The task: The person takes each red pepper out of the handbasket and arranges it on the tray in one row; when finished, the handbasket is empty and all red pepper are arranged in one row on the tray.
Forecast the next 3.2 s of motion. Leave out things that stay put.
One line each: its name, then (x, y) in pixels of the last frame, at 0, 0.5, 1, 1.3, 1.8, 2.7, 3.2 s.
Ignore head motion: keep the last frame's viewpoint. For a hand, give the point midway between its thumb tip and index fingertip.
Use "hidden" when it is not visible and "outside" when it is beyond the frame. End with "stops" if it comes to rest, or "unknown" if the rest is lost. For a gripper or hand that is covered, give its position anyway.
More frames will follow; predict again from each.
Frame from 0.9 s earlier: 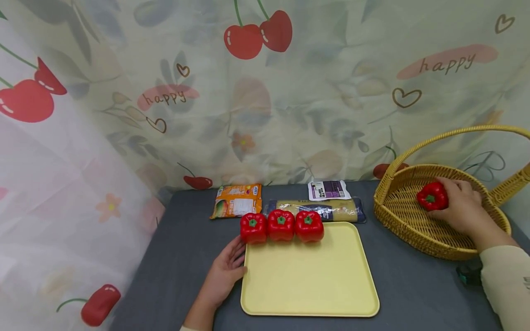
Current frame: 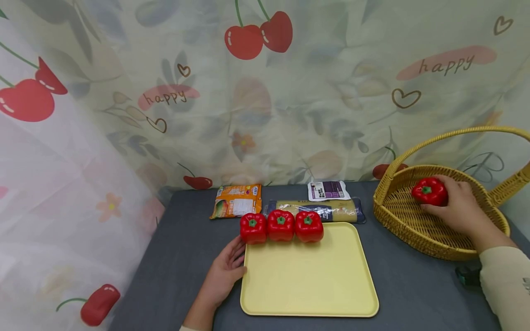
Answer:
red bell pepper: (430, 192) (426, 188) (421, 189) (415, 193) (394, 201) (349, 225) (341, 224)
right hand: (423, 189) (424, 184) (419, 184) (413, 191) (395, 200) (350, 220) (341, 219)

